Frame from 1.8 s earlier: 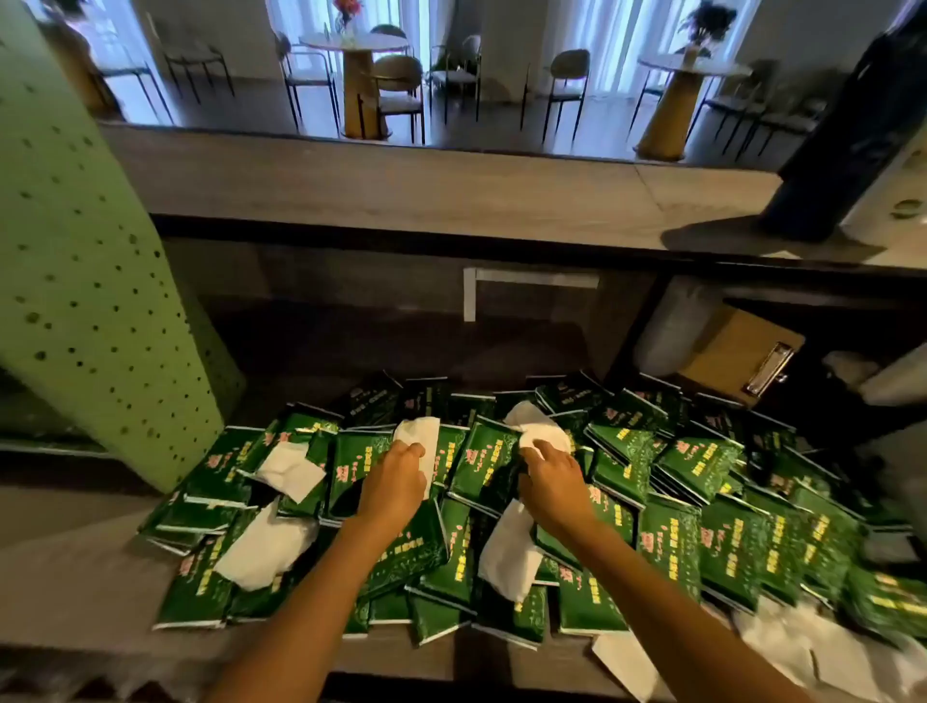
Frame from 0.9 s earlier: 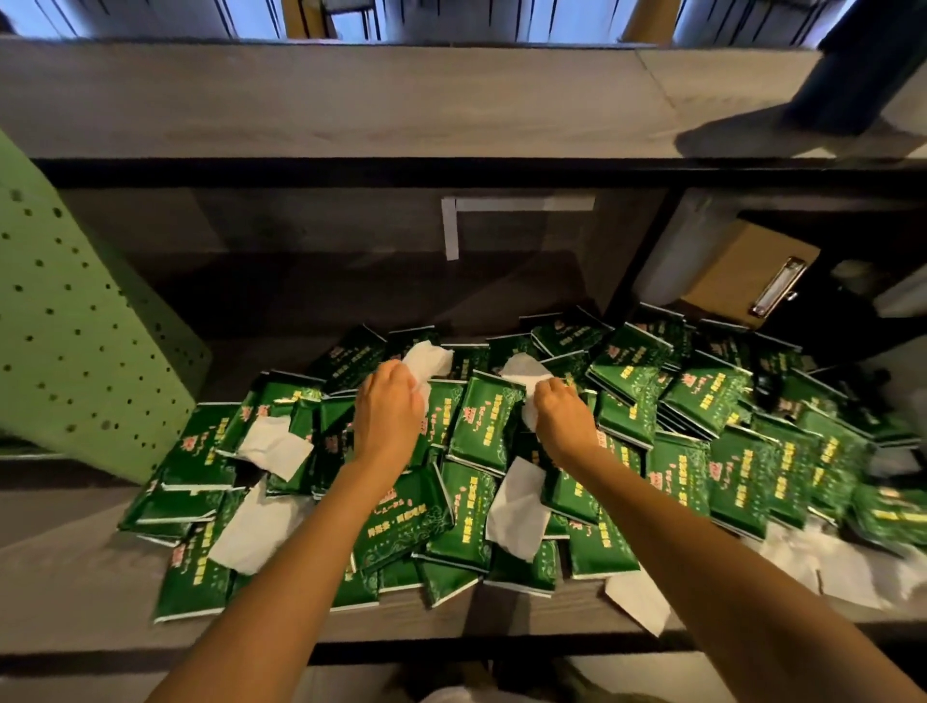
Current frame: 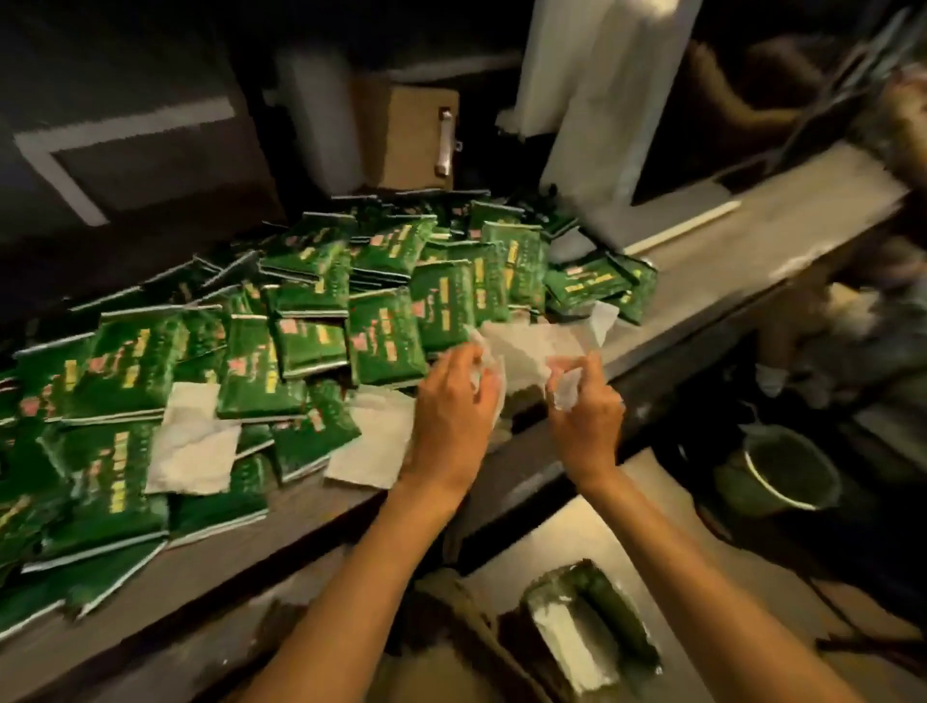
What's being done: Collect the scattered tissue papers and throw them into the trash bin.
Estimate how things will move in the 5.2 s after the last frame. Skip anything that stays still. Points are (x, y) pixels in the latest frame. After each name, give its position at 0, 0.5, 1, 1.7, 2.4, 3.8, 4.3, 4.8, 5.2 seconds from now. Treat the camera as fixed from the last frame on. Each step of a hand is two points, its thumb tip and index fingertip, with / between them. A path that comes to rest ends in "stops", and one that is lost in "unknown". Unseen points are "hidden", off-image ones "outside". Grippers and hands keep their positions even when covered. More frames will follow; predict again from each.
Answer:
white tissue: (485, 362) (632, 564) (605, 610) hidden hidden hidden hidden hidden hidden
white tissue: (550, 365) (654, 570) (613, 631) hidden hidden hidden hidden hidden hidden
white tissue: (193, 441) (193, 441) (193, 441) (193, 441) (193, 441) (514, 485) (612, 584) (598, 626) hidden
white tissue: (374, 436) (374, 436) hidden hidden (373, 454) (551, 474) (647, 605) (616, 645) hidden
left hand: (486, 364)/(483, 359) (632, 554)/(627, 544) (599, 614)/(610, 626) (604, 575)/(606, 553) (309, 499)/(306, 456) (493, 509)/(507, 480) (608, 571)/(614, 559) (588, 620)/(595, 598) (595, 608)/(597, 592)
right hand: (553, 366)/(562, 354) (656, 573)/(659, 549) (623, 637)/(622, 627) (640, 588)/(637, 569) (376, 475)/(381, 420) (581, 489)/(555, 470) (655, 608)/(651, 601) (629, 662)/(624, 636) (640, 653)/(637, 633)

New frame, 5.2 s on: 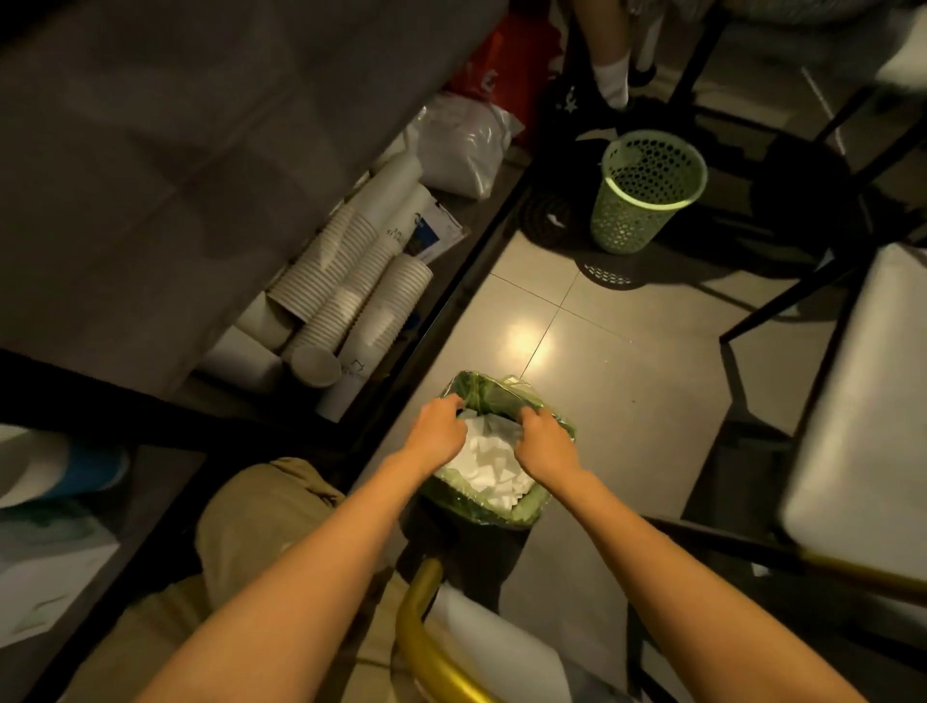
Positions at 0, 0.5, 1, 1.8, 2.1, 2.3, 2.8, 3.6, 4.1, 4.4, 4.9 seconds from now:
white tissue: outside outside outside outside (275, 150) (431, 302) (491, 431) hidden hidden hidden hidden
white tissue: outside outside outside outside (362, 119) (485, 303) (522, 436) hidden hidden hidden hidden
left hand: (454, 417)/(459, 398) (113, 65)/(119, 12) outside outside (218, 119)/(245, 76) (403, 299)/(427, 268) (472, 425)/(479, 421) (288, 282)/(277, 254) unknown
right hand: (527, 435)/(522, 416) (354, 145)/(346, 92) outside outside (399, 117)/(370, 67) (525, 289)/(500, 280) (542, 457)/(535, 456) (386, 291)/(397, 286) unknown

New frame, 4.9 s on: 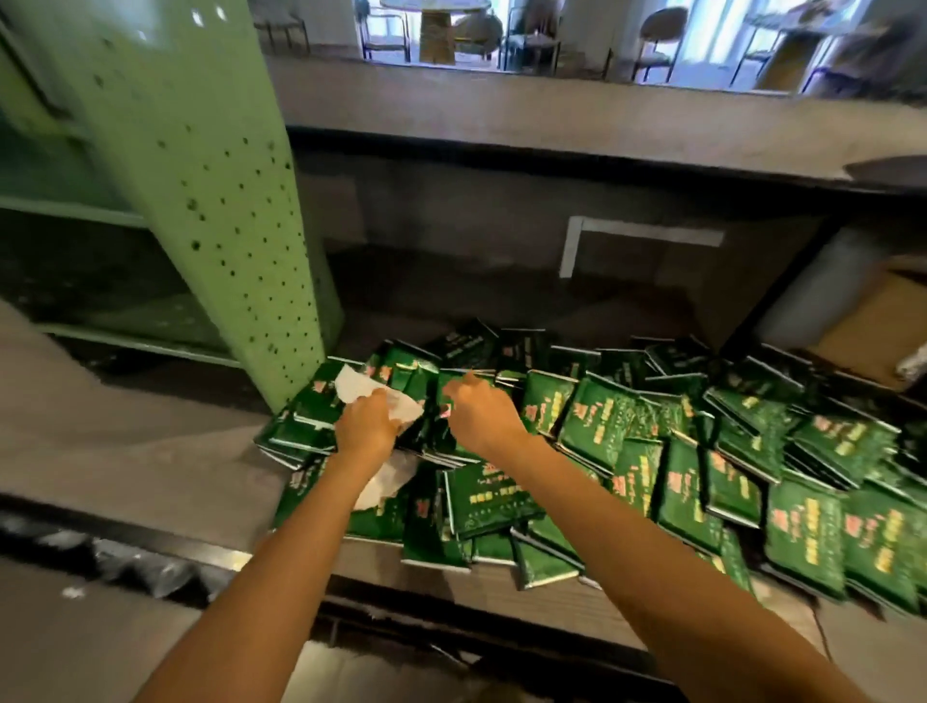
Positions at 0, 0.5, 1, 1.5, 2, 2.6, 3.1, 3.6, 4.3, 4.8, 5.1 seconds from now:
white tissue: (377, 394) (322, 393) (300, 433) (505, 343) outside outside outside hidden hidden hidden hidden
white tissue: (385, 478) (358, 471) (355, 469) (569, 378) outside outside outside hidden hidden hidden hidden
left hand: (399, 419)/(383, 402) (308, 403)/(305, 405) (286, 408)/(303, 419) (498, 340)/(498, 297) outside outside outside outside outside outside outside
right hand: (464, 410)/(454, 394) (392, 487)/(357, 453) (372, 473)/(359, 469) (593, 391)/(588, 345) outside outside outside outside outside outside outside

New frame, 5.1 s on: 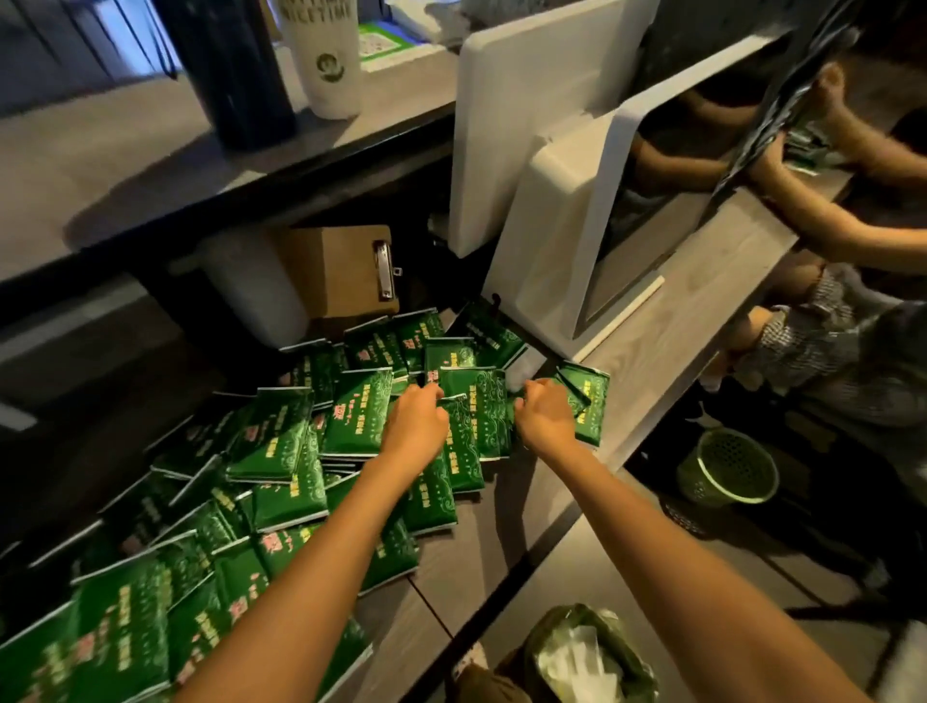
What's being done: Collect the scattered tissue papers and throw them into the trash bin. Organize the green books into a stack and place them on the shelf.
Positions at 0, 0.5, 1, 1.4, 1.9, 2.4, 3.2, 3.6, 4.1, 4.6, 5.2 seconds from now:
white tissue: (524, 368) (521, 366) (509, 336) (434, 382) (326, 474) (259, 664) (614, 668) (604, 674) hidden hidden hidden
left hand: (436, 407)/(438, 387) (420, 390)/(421, 375) (429, 371)/(431, 347) (417, 381)/(424, 371) (296, 487)/(325, 463) outside/(212, 667) (586, 665)/(589, 645) (592, 670)/(588, 659) (576, 652)/(575, 638) outside/(454, 700) outside
right hand: (523, 397)/(529, 397) (522, 374)/(528, 373) (521, 349)/(523, 359) (454, 382)/(445, 375) (342, 453)/(335, 431) (296, 646)/(296, 652) (622, 664)/(615, 651) (616, 674)/(618, 679) (609, 660)/(600, 641) (516, 697)/(503, 663) outside

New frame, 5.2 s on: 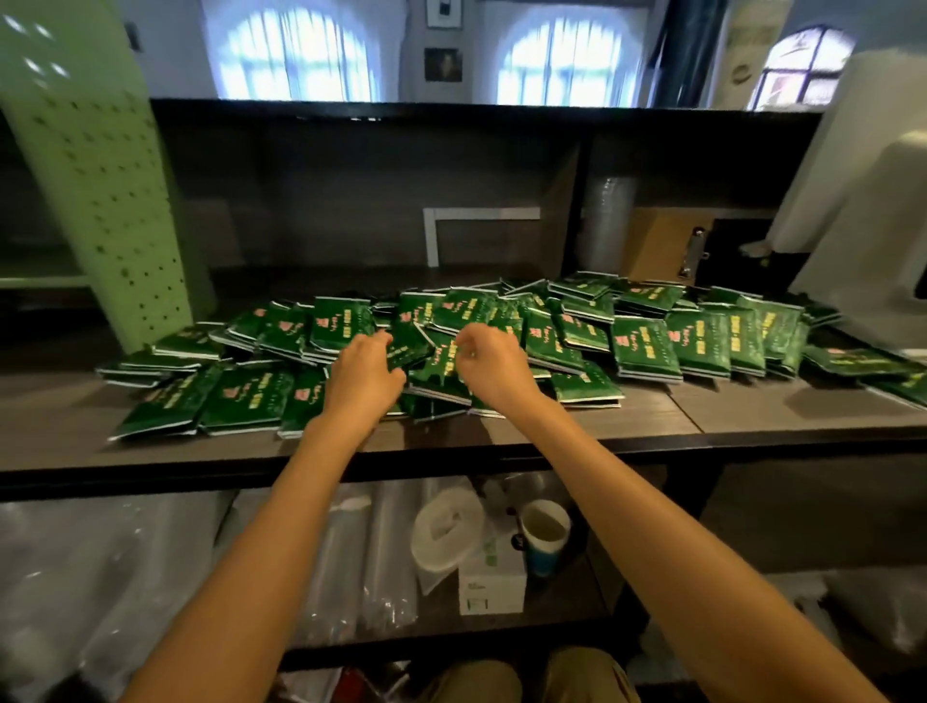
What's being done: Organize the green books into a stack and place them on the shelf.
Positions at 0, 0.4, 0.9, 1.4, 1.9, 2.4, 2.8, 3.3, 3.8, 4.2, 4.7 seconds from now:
green packet: (406, 345) (388, 328) (472, 272) (505, 283) (489, 286) hidden hidden hidden hidden hidden hidden
green packet: (463, 309) (463, 309) (460, 304) (456, 300) (445, 262) (489, 277) (488, 286) (486, 278) hidden hidden hidden
green packet: (420, 309) (420, 309) (420, 309) (420, 309) (420, 309) (420, 309) (419, 309) (407, 260) (454, 278) (479, 282) (480, 285)
left hand: (394, 365)/(386, 333) (355, 347)/(357, 332) (447, 327)/(466, 296) (467, 312)/(438, 310) (432, 269)/(423, 263) (416, 276)/(413, 288) (432, 317)/(390, 308) (391, 247)/(382, 242) (444, 266)/(429, 254) (446, 313)/(427, 314) (434, 329)/(427, 329)
right hand: (462, 351)/(457, 339) (426, 328)/(438, 360) (469, 292)/(463, 292) (518, 284)/(522, 270) (497, 277)/(483, 277) (492, 276)/(494, 279) (489, 284)/(496, 286) (490, 272)/(507, 260) (471, 265)/(467, 270) (481, 275)/(505, 263) (480, 273)/(512, 264)

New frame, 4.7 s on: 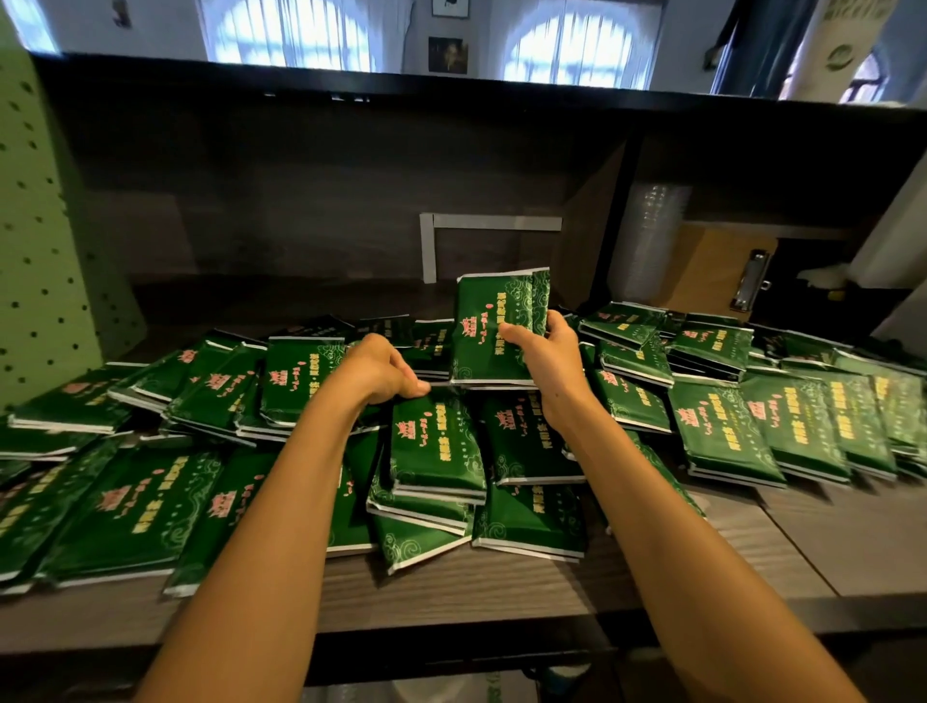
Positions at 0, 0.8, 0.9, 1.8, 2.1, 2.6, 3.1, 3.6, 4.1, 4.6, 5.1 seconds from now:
green packet: (494, 329) (474, 320) hidden hidden hidden hidden hidden hidden hidden hidden hidden
green packet: (436, 442) (434, 346) (439, 347) (486, 328) (499, 324) (491, 324) hidden hidden hidden hidden hidden
green packet: (417, 502) (417, 502) (417, 502) (422, 467) (399, 402) (430, 332) (482, 325) (477, 329) (473, 331) (471, 343) (501, 381)
green packet: (420, 539) (420, 539) (420, 539) (420, 539) (420, 539) (420, 539) (420, 539) (420, 539) (420, 539) (431, 523) (366, 464)
left hand: (429, 389)/(420, 391) (383, 277)/(376, 273) (388, 279)/(375, 272) (426, 418)/(411, 392) (388, 336)/(390, 323) (417, 307)/(380, 271) (392, 367)/(406, 360) (410, 432)/(409, 429) (428, 405)/(424, 394) (424, 462)/(353, 383) (360, 369)/(337, 340)
right hand: (496, 316)/(537, 300) (465, 320)/(488, 305) (459, 310)/(478, 305) (490, 312)/(539, 299) (506, 309)/(559, 301) (480, 316)/(515, 306) (471, 317)/(513, 303) (467, 322)/(512, 307) (460, 324)/(511, 304) (463, 316)/(531, 295) (488, 339)/(555, 321)

